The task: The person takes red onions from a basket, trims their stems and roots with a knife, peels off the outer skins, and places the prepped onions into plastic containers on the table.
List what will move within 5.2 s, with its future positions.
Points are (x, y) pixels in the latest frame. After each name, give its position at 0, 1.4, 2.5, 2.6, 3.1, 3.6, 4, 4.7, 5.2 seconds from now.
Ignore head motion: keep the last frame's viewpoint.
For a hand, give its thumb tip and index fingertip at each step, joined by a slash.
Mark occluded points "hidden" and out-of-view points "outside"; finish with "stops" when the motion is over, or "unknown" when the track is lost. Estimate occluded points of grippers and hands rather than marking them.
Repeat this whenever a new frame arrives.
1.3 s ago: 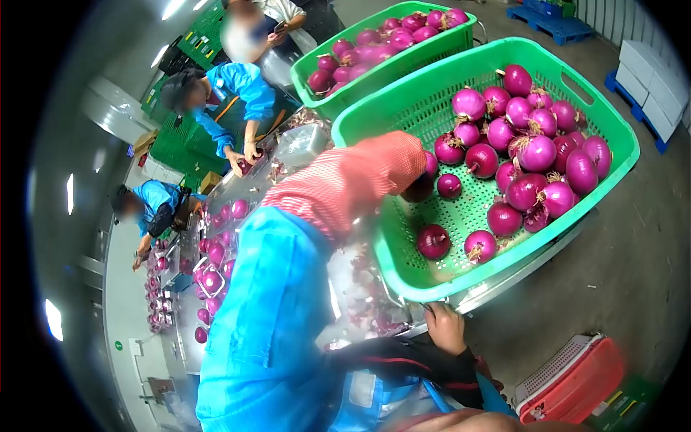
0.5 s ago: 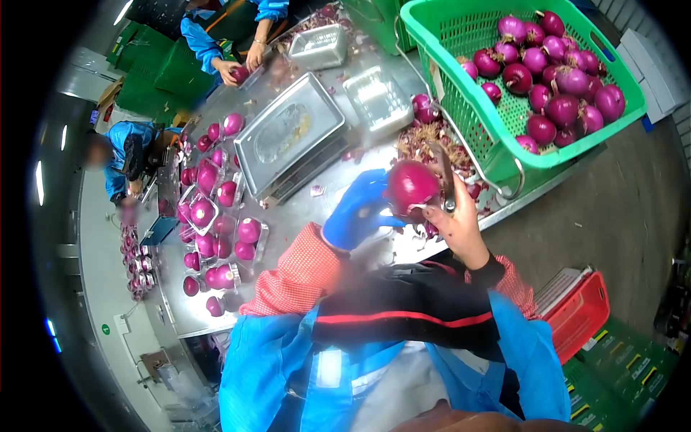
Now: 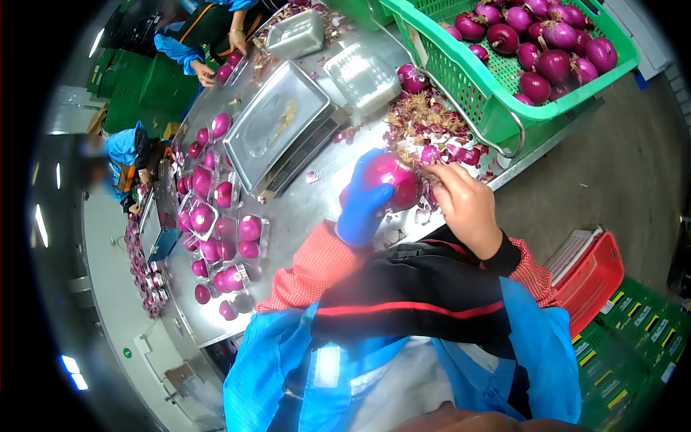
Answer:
curved paring knife: (425, 171) (434, 184) (453, 166) (445, 168) (436, 169) (464, 158) (429, 186) (456, 165) (428, 165)
dark red onion: (391, 181) (401, 174) (391, 188) (388, 188) (390, 210) (427, 164) (409, 183) (416, 180) (405, 172)
left hand: (387, 188)/(387, 154) (403, 176)/(397, 149) (361, 165)/(408, 172) (358, 161)/(410, 171) (383, 173)/(432, 191) (428, 191)/(414, 140) (403, 190)/(408, 155) (419, 198)/(407, 146) (429, 193)/(393, 140)
right hand: (435, 188)/(432, 168) (427, 184)/(432, 163) (454, 171)/(464, 165) (444, 180)/(452, 165) (445, 178)/(442, 163) (457, 160)/(439, 162) (450, 187)/(447, 170) (446, 174)/(432, 160) (444, 183)/(445, 159)

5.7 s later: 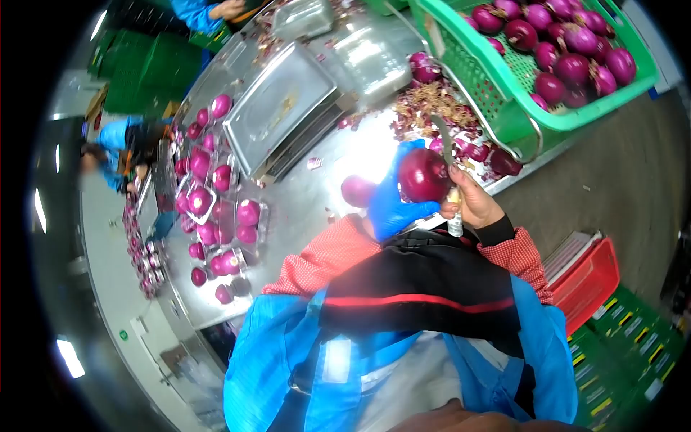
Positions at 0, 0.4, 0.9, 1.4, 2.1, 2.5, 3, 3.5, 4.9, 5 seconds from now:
curved paring knife: (449, 162) (403, 153) (361, 146) (311, 145) (320, 176) (312, 172) (329, 179) (418, 175) (480, 178) (486, 185)
dark red onion: (423, 175) (371, 159) (356, 171) (266, 176) (160, 175) (168, 182) hidden hidden hidden hidden
bright purple onion: (357, 191) (357, 191) (357, 191) (242, 222) (162, 177) (169, 174) hidden hidden hidden hidden
clear plastic container: (360, 177) (361, 184) (362, 190) (267, 198) (169, 175) (176, 176) hidden hidden hidden hidden
clear plastic container: hidden hidden hidden hidden hidden hidden (346, 64) (370, 58) (381, 157) (381, 157)
left hand: (432, 205)/(411, 143) (368, 206)/(361, 182) (355, 218)/(350, 211) (259, 212)/(265, 205) (173, 176)/(178, 187) (175, 180)/(178, 188) (216, 102)/(222, 103) (392, 90)/(383, 80) (530, 79)/(531, 66) (508, 93)/(513, 83)
right hand: (451, 169)/(430, 171) (369, 174)/(370, 138) (371, 153)/(372, 141) (308, 167)/(308, 163) (318, 191)/(323, 192) (311, 186)/(314, 187) (325, 192)/(328, 188) (414, 186)/(416, 176) (473, 183)/(472, 169) (479, 180)/(477, 162)

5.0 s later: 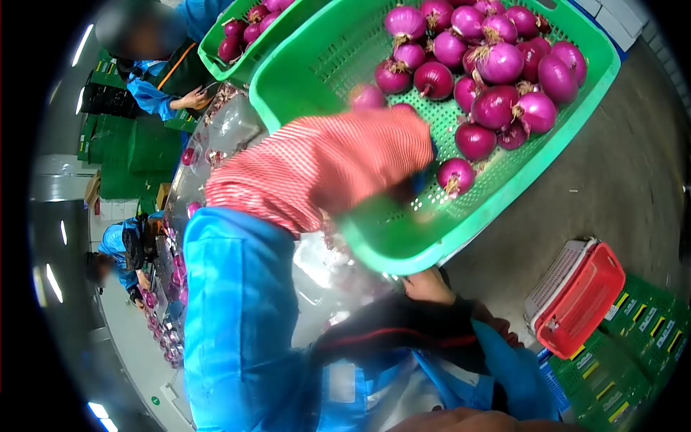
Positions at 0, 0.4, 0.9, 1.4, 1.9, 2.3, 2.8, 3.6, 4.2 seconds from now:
curved paring knife: (404, 280) (419, 268) (385, 289) (308, 302) (381, 269) (333, 317) (323, 302) (335, 281) (337, 292)
red onion: (397, 182) (377, 173) (322, 150) (278, 305) (279, 331) (304, 304) (301, 301) (318, 302) (288, 279)
left hand: (416, 174)/(425, 154) (407, 175)/(424, 157) (294, 148)/(343, 87) (282, 316)/(277, 266) (272, 341)/(281, 295) (291, 313)/(300, 266) (307, 318)/(297, 272) (330, 324)/(314, 277) (303, 291)/(289, 266)
right hand: (397, 277)/(392, 260) (410, 267)/(409, 256) (389, 296)/(387, 288) (333, 306)/(317, 295) (387, 275)/(380, 261) (316, 317)/(316, 286) (340, 302)/(332, 293) (326, 302)/(328, 281) (326, 307)/(331, 301)

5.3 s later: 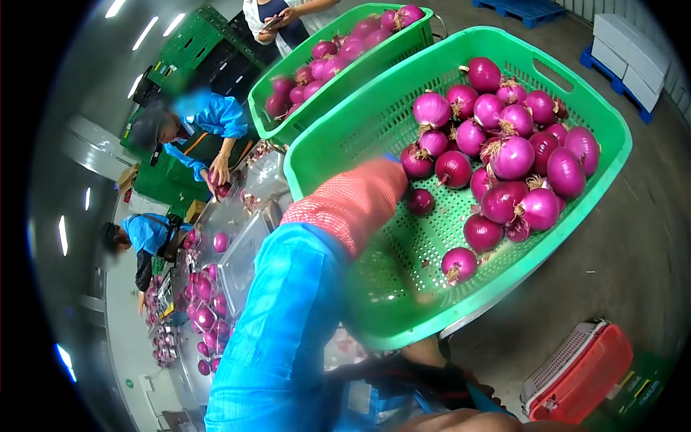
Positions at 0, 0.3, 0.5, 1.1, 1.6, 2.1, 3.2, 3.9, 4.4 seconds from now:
curved paring knife: hidden hidden hidden (316, 349) (317, 360) (346, 359) (334, 366) (317, 363) (334, 363)
large purple onion: hidden hidden (401, 156) (287, 327) (297, 368) (323, 352) (302, 373) (301, 363) (296, 365)
left hand: (412, 196)/(412, 180) (414, 199)/(414, 181) (408, 179)/(402, 161) (259, 342)/(279, 312) (276, 380)/(297, 350) (290, 382)/(302, 337) (278, 380)/(310, 354) (291, 381)/(303, 341) (282, 381)/(303, 343)
right hand: (395, 335)/(395, 323) (399, 336)/(400, 327) (392, 341)/(392, 332) (332, 359)/(323, 349) (338, 363)/(320, 348) (334, 363)/(333, 351) (348, 363)/(334, 351) (335, 366)/(325, 356) (346, 365)/(337, 351)

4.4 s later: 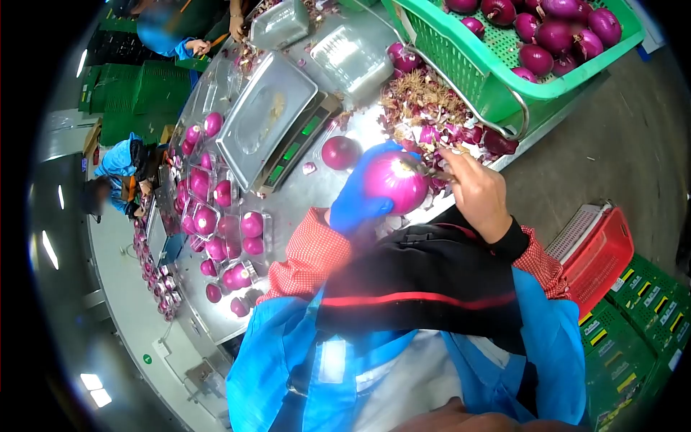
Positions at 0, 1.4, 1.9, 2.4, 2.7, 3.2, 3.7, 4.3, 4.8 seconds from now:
curved paring knife: (438, 175) (422, 166) (360, 128) (343, 138) (286, 177) (305, 203) (302, 206) (377, 172) (420, 163)
red onion: (340, 152) (340, 152) (340, 152) (331, 165) (249, 199) (190, 271) (193, 263) (193, 263) hidden
large purple onion: (395, 183) (359, 166) (369, 166) (343, 194) (267, 227) (194, 271) (196, 262) stops
clear plastic container: (345, 159) (345, 159) (352, 161) (337, 181) (257, 215) (194, 272) (195, 264) stops
clear plastic container: hidden (353, 60) (353, 60) (353, 60) (353, 60) (353, 60) (353, 60) (353, 60) (343, 47)
left hand: (392, 203)/(400, 147) (372, 185)/(358, 145) (364, 189)/(356, 182) (326, 196)/(326, 190) (265, 235)/(265, 226) (203, 271)/(204, 279) (209, 266)/(209, 269) (368, 81)/(364, 75) (373, 74)/(357, 74)
right hand: (451, 177)/(445, 153) (419, 185)/(419, 167) (366, 138)/(371, 123) (350, 160)/(351, 151) (291, 201)/(288, 187) (309, 218)/(311, 216) (304, 220)/(306, 217) (370, 187)/(371, 182) (413, 176)/(411, 169)

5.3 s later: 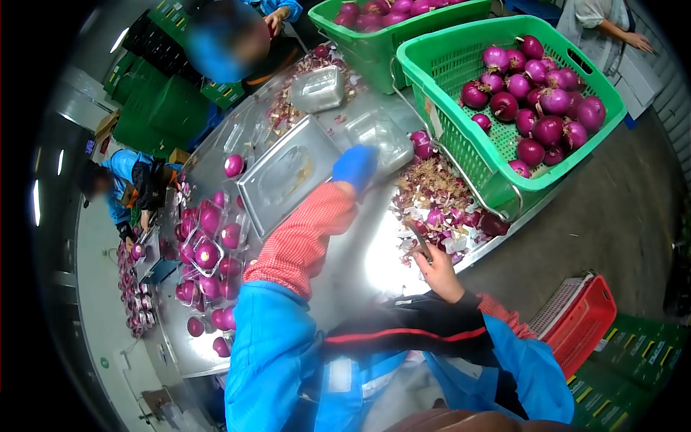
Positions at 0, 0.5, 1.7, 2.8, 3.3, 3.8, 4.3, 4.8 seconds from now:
curved paring knife: (423, 246) (429, 245) (428, 252) (483, 239) (481, 234) (478, 225) (424, 243) (442, 242)
purple onion with stem: (555, 100) (555, 100) (555, 100) (558, 100) (558, 76) (442, 172) (405, 240) (412, 253)
clear plastic container: (377, 143) (379, 135) (355, 231) hidden hidden hidden (355, 244) (355, 244)
left hand: (376, 160)/(374, 159) (388, 147)/(385, 144) (359, 249)/(358, 240) (561, 116)/(560, 88) (577, 75)/(572, 75) (418, 157)/(443, 155) (381, 225)/(411, 217) (394, 238)/(419, 230)
right hand: (417, 253)/(416, 251) (421, 253)/(420, 249) (421, 261)/(420, 260) (480, 240)/(479, 234) (487, 244)/(486, 235) (483, 235)/(480, 224) (447, 244)/(443, 225) (459, 243)/(456, 222)

